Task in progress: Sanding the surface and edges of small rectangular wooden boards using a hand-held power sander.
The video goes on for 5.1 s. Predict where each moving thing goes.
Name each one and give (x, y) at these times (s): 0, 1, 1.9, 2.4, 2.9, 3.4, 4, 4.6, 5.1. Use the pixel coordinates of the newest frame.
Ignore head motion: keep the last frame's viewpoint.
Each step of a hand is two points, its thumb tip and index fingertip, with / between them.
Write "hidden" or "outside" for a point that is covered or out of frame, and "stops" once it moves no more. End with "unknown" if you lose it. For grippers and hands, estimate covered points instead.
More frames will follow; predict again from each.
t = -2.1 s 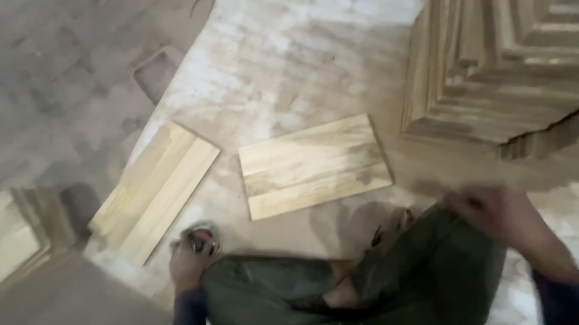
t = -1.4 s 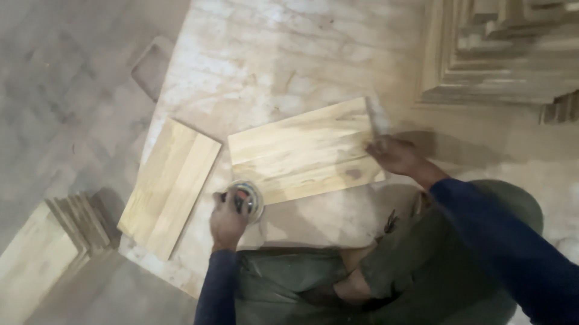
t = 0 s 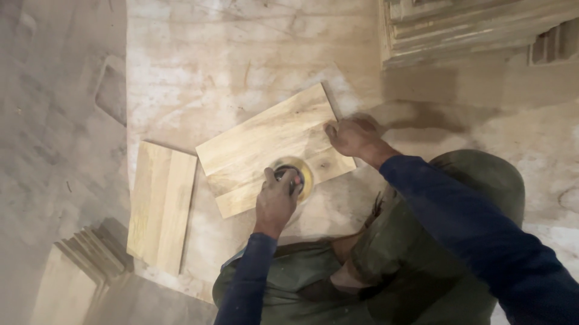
hand-held orbital sander: (289, 179) (300, 174) (298, 176) (318, 100) (249, 125) (212, 150) (226, 201) (210, 148) (213, 199)
left hand: (301, 187)/(297, 175) (312, 182)/(308, 170) (309, 187)/(302, 172) (334, 106)/(326, 89) (259, 121)/(243, 116) (221, 144)/(206, 142) (234, 198)/(220, 191) (219, 145)/(203, 141) (224, 198)/(208, 192)
right hand: (325, 126)/(343, 137) (323, 126)/(343, 139) (329, 84)/(342, 102) (341, 87)/(339, 93) (330, 106)/(344, 113) (326, 116)/(345, 123) (318, 121)/(344, 130) (317, 123)/(337, 127) (315, 122)/(337, 128)

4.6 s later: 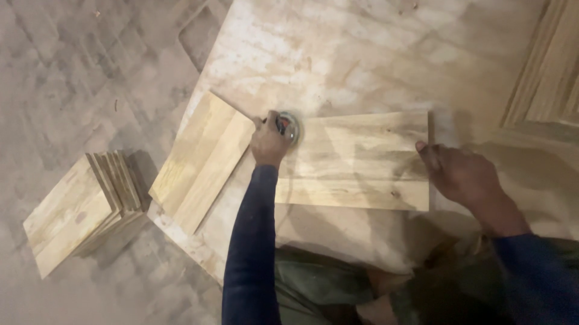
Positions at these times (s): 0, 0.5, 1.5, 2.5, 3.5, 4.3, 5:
hand-held orbital sander: (283, 127) (267, 180) (386, 201) (422, 185) (387, 164) (286, 142) (410, 123)
left hand: (292, 128)/(278, 118) (277, 184)/(265, 172) (391, 214)/(397, 197) (429, 194)/(438, 172) (397, 168)/(392, 148) (297, 138)/(280, 129) (423, 124)/(419, 110)
right hand: (422, 153)/(436, 163) (425, 153)/(438, 166) (445, 153)/(449, 172) (451, 152)/(451, 158) (476, 138)/(471, 141) (475, 139)/(469, 147) (487, 134)/(477, 140)

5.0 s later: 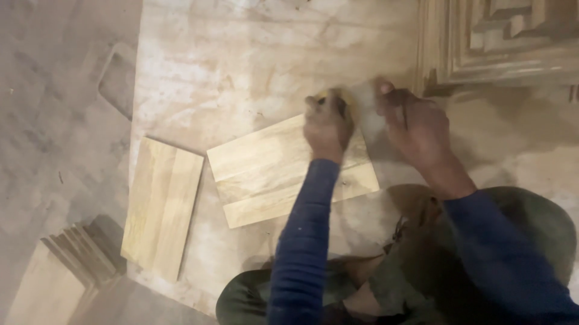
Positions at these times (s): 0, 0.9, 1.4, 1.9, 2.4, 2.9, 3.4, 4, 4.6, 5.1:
hand-held orbital sander: (334, 108) (226, 166) (265, 184) (230, 145) (351, 125) (310, 146) (234, 164) (355, 152) (233, 192) (342, 167)
rectangular wooden board with knot and grooved side: (291, 166) (286, 172) (286, 188) (309, 182) (298, 177) (304, 181) (307, 174) (302, 163) stops
left hand: (345, 105)/(337, 95) (233, 161)/(215, 159) (270, 179)/(254, 171) (237, 138)/(221, 136) (369, 130)/(354, 111) (323, 145)/(307, 130) (241, 158)/(223, 153) (359, 154)/(358, 135) (243, 188)/(226, 183) (353, 173)/(345, 152)
right hand: (385, 99)/(385, 106) (299, 125)/(301, 106) (318, 144)/(319, 133) (379, 205)/(369, 215) (386, 193)/(383, 181) (353, 227)/(367, 199) (358, 226)/(362, 187) (343, 257)/(346, 236) (338, 252)/(337, 243) (342, 254)/(349, 247)

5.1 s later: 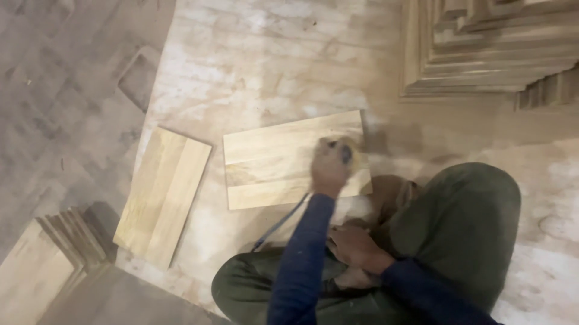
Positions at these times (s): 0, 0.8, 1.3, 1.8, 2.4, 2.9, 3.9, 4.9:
hand-held orbital sander: (339, 153) (236, 184) (336, 169) (332, 183) (234, 197) (347, 186) (367, 165) (259, 136)
left hand: (348, 160)/(342, 140) (248, 186)/(233, 176) (347, 176)/(340, 156) (341, 194)/(339, 176) (248, 202)/(232, 188) (353, 199)/(353, 180) (378, 180)/(381, 161) (268, 136)/(253, 126)
right hand: (331, 244)/(338, 239) (329, 244)/(333, 239) (323, 249)/(331, 245) (325, 249)/(335, 247) (320, 246)/(329, 244) (319, 254)/(327, 252) (321, 272)/(331, 261) (317, 265)/(323, 249)

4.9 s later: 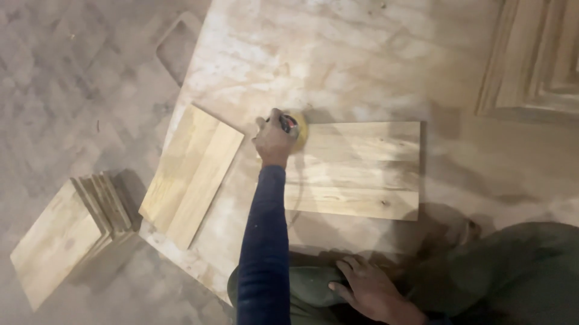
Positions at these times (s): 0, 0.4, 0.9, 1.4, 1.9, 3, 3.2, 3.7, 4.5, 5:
hand-held orbital sander: (288, 128) (260, 145) (275, 197) (384, 198) (263, 176) (261, 144) (278, 130) (413, 133) (229, 225) (223, 228)
rectangular wooden board with knot and grooved side: (340, 169) (340, 169) (340, 169) (340, 169) (340, 169) (340, 169) (340, 169) (340, 169) (323, 176) (313, 188)
left hand: (297, 129)/(282, 116) (271, 150)/(253, 137) (286, 205)/(272, 189) (388, 211)/(398, 195) (277, 181)/(258, 166) (275, 147)/(255, 133) (287, 132)/(268, 116) (426, 146)/(422, 123) (239, 223)/(215, 214) (229, 226)/(207, 223)
right hand: (331, 286)/(341, 265) (331, 279)/(339, 263) (327, 279)/(334, 262) (342, 288)/(338, 275) (330, 277)/(337, 262) (326, 272)/(335, 261) (325, 272)/(334, 260) (342, 269)/(338, 260) (387, 198)/(409, 182) (371, 183)/(378, 177)

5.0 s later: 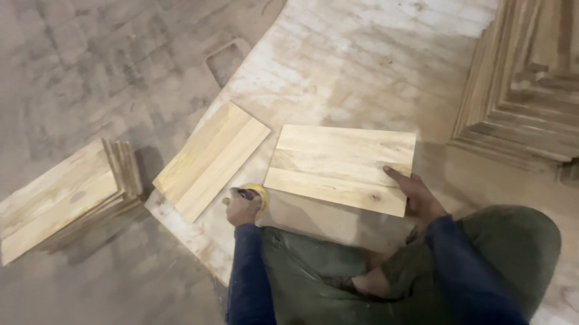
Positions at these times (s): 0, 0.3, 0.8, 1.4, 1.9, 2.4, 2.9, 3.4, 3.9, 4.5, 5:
hand-held orbital sander: (251, 198) (252, 195) (253, 196) (251, 201) (256, 193) (335, 191) (404, 194) (400, 191) (392, 189) (400, 192) (380, 185)
rectangular wooden board with knot and grooved side: (342, 168) (351, 169) (349, 163) (369, 157) (348, 169) (361, 170) (376, 166) (379, 167) (376, 166) (377, 165) (368, 167)
left hand: (257, 196)/(238, 190) (262, 198)/(239, 190) (262, 199)/(239, 190) (263, 199)/(239, 193) (265, 192)/(241, 187) (340, 197)/(332, 180) (408, 208)/(410, 187) (406, 204)/(408, 184) (397, 201)/(396, 182) (404, 207)/(406, 184) (386, 197)/(385, 178)
right hand: (388, 167)/(390, 174) (399, 170)/(401, 156) (415, 190)/(407, 168) (407, 163)/(412, 170) (411, 170)/(414, 181) (421, 171)/(422, 177) (423, 170)/(419, 178) (423, 170)/(427, 179) (423, 170)/(427, 179) (426, 171)/(428, 178) (421, 177)/(421, 180)

